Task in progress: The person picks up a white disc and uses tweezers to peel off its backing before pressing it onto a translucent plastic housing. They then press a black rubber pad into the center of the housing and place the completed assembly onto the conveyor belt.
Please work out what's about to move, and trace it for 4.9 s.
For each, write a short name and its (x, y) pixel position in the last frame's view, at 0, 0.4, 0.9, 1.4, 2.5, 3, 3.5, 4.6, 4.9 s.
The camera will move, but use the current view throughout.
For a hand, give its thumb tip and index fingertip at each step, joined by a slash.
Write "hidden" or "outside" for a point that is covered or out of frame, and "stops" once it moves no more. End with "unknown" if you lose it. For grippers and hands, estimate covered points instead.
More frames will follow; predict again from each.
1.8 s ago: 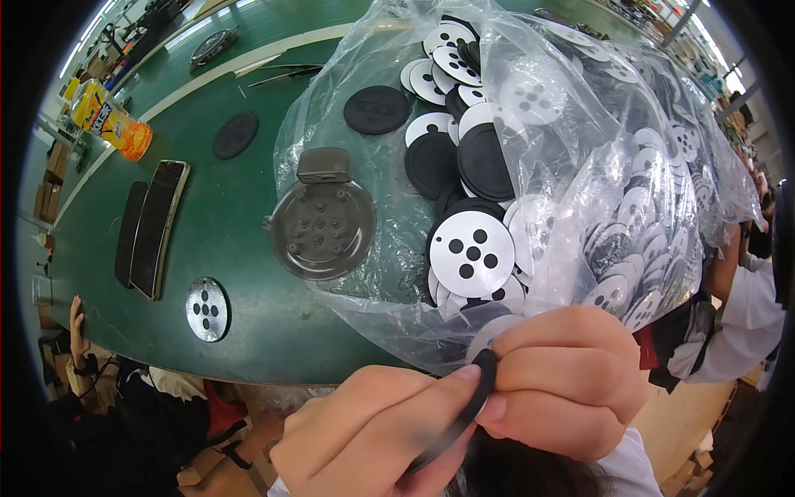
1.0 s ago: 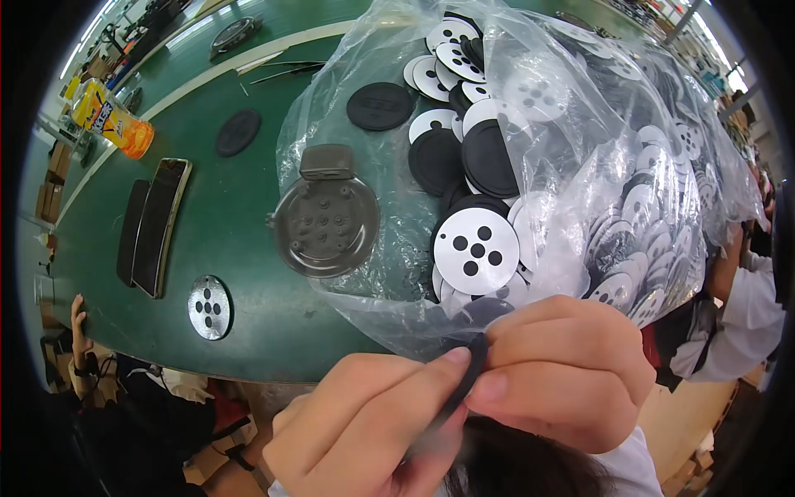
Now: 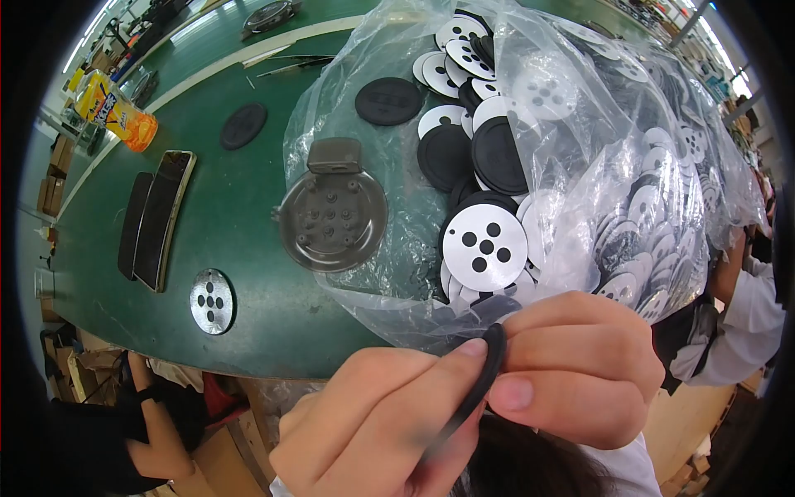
black rubber pad: (472, 390) (477, 380) (482, 369) (489, 367) (451, 418) (284, 361) (178, 374) (146, 98) (160, 111)
white backing paper with holes: hidden hidden hidden hidden (467, 416) (328, 409) (203, 421) (220, 106) (220, 106)
left hand: (455, 399)/(475, 348) (439, 378)/(450, 345) (421, 355)/(445, 344) (441, 375)/(452, 342) (455, 461)/(467, 388) (318, 430)/(346, 322) (173, 392)/(190, 340) (120, 100)/(131, 97) (132, 99)/(143, 100)
right hand: (471, 384)/(502, 376) (468, 377)/(501, 369) (464, 377)/(501, 363) (465, 373)/(506, 367) (487, 382)/(516, 402) (336, 387)/(276, 357) (208, 388)/(183, 385) (240, 143)/(243, 107) (320, 75)/(295, 48)

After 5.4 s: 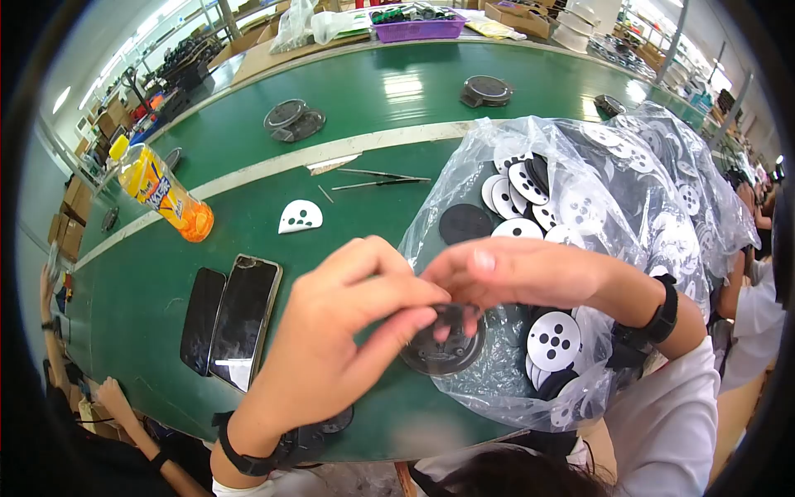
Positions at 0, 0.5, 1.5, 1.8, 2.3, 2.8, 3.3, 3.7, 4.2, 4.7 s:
black rubber pad: (445, 311) (479, 304) (594, 283) (630, 297) (664, 296) (626, 370) (655, 317) (656, 323) (626, 340) (628, 345)
translucent gray plastic housing: (442, 339) (442, 339) (441, 334) (416, 355) (536, 330) (541, 309) (526, 306) (533, 336) (561, 348) (575, 345)
left hand: (422, 319)/(438, 301) (464, 387)/(480, 300) (446, 366)/(406, 303) (427, 369)/(388, 328) (545, 355)/(519, 282) (475, 331)/(541, 280) (452, 377)/(504, 290) (484, 362)/(518, 299) (603, 400)/(535, 368) (586, 393)/(546, 354)
right hand: (466, 254)/(424, 310) (517, 345)/(444, 312) (610, 312)/(575, 244) (645, 301)/(609, 244) (672, 307)/(630, 262) (642, 374)/(614, 349) (676, 325)/(633, 272) (673, 330)/(638, 275) (633, 357)/(625, 289) (632, 355)/(634, 320)

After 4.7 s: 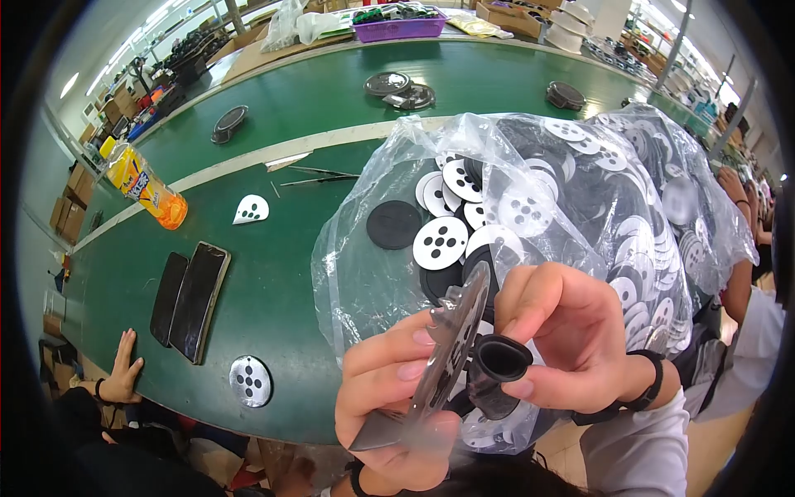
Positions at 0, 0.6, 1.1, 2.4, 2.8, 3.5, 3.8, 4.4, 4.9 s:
black rubber pad: (497, 375) (495, 363) (490, 359) (480, 344) (482, 341) (480, 337) (482, 332) (485, 326) (491, 330)
translucent gray plastic housing: (441, 360) (452, 365) (429, 363) (414, 347) (422, 334) (427, 328) (427, 327) (445, 317) (452, 318)
left hand: (429, 419)/(364, 359) (441, 450)/(375, 350) (441, 424)/(402, 345) (368, 388)/(349, 293) (370, 435)/(348, 336) (456, 385)/(382, 345) (455, 378)/(379, 342) (414, 357)/(381, 278) (431, 363)/(379, 282)
right hand: (508, 390)/(505, 345) (506, 396)/(516, 342) (506, 398)/(513, 328) (472, 393)/(504, 286) (471, 384)/(494, 277) (472, 358)/(497, 270) (491, 347)/(488, 272) (523, 320)/(507, 276) (529, 317)/(514, 281)

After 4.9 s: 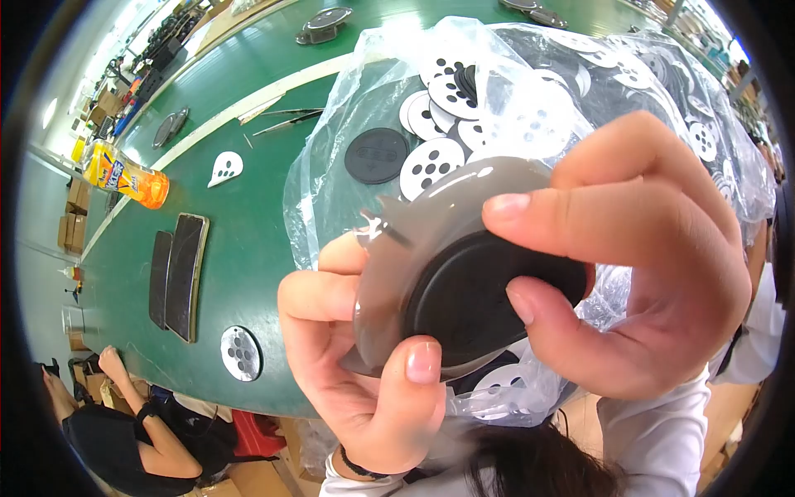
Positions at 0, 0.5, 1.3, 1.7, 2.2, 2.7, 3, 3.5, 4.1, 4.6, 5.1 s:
black rubber pad: (487, 296) (500, 350) (317, 346) (202, 15) hidden hidden hidden hidden hidden hidden hidden
translucent gray plastic housing: (453, 263) (474, 310) (397, 288) outside (322, 29) stops
black rubber pad: (241, 353) (241, 353) (241, 353) (241, 353) (241, 353) (241, 353) (241, 353) (241, 353) (241, 353) (237, 355) (325, 118)
translucent gray plastic housing: hidden outside outside outside outside (377, 1) outside (346, 274) (204, 405) (196, 413) (49, 295)
left hand: (394, 349)/(324, 228) (407, 418)/(337, 322) (322, 383)/(243, 299) (197, 474)/(164, 393) (252, 391)/(195, 341) (216, 379)/(194, 341) (212, 374)/(199, 347) (182, 391)/(213, 332) (196, 458)/(161, 406) (188, 441)/(167, 401) (43, 276)/(76, 166)
right hand: (549, 270)/(520, 214) (538, 299)/(580, 135) (358, 399)/(341, 327) (207, 10)/outside outside (402, 13)/outside outside (200, 294)/(156, 302) (262, 361)/(207, 331) (239, 362)/(220, 326) (354, 199)/(237, 91)

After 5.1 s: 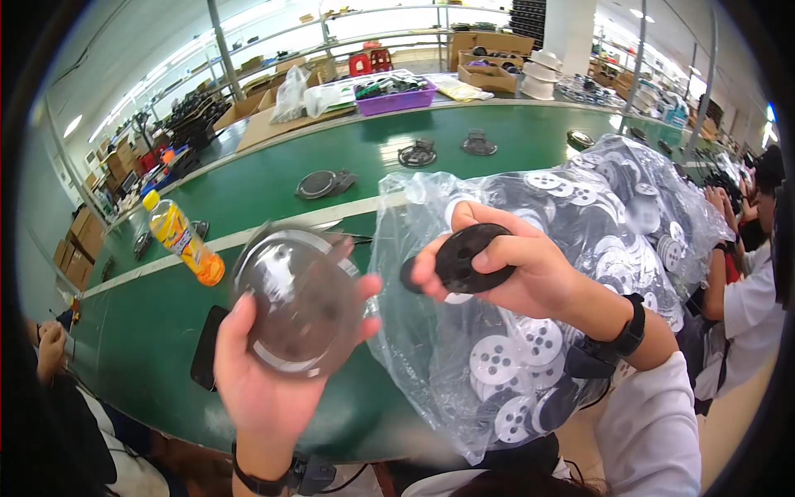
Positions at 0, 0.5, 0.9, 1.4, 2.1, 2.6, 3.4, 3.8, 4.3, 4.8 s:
black rubber pad: (475, 258) (485, 259) (500, 287) (484, 289) (477, 313) (486, 300) (508, 300) (504, 303) (488, 312) (481, 302)
translucent gray plastic housing: (296, 299) (363, 281) (368, 297) (359, 317) (358, 331) (419, 334) (497, 383) (495, 383) (460, 385) (433, 368)
left hand: (244, 288)/(302, 235) (359, 260)/(381, 218) (354, 275)/(388, 219) (358, 289)/(399, 232) (374, 286)/(347, 227) (397, 291)/(427, 263) (446, 346)/(416, 282) (429, 394)/(423, 287) (480, 356)/(464, 273) (437, 354)/(409, 285)
right hand: (490, 275)/(458, 248) (511, 293)/(444, 235) (507, 365)/(457, 250) (506, 339)/(474, 286) (488, 331)/(469, 276) (492, 304)/(489, 268) (487, 327)/(513, 284) (483, 333)/(508, 286) (479, 370)/(503, 277) (482, 356)/(502, 261)

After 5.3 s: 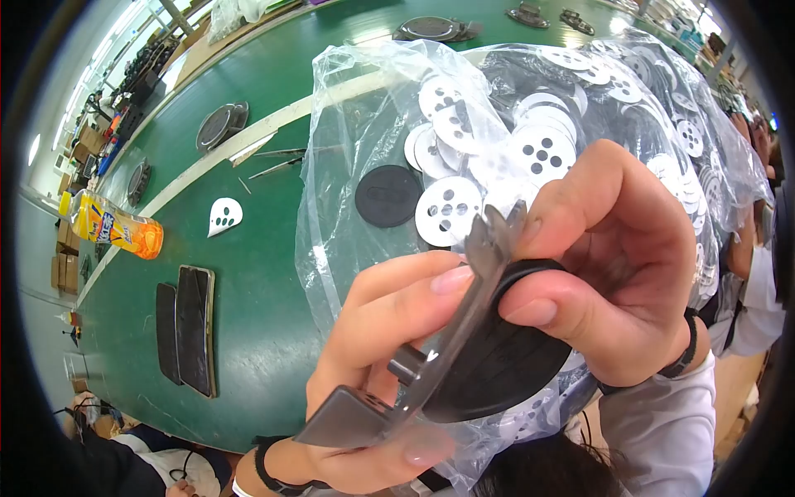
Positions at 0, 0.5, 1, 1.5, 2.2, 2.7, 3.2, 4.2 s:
black rubber pad: (499, 344) (503, 336) (502, 331) (495, 324) (494, 323) (484, 324) (454, 324) (434, 333)
translucent gray plastic housing: (441, 335) (429, 309) (434, 305) (436, 301) (436, 302) (437, 300) (434, 300) (424, 312)
left hand: outside/(405, 269) (432, 428)/(415, 263) (448, 434)/(420, 272) (455, 429)/(428, 272) (438, 423)/(423, 282) (461, 449)/(405, 271) (427, 392)/(364, 257) (447, 399)/(405, 259)
right hand: (520, 311)/(552, 237) (516, 283)/(553, 241) (513, 271)/(563, 229) (517, 281)/(572, 233) (508, 286)/(565, 235) (491, 298)/(566, 239) (566, 232)/(572, 162) (482, 373)/(460, 271)

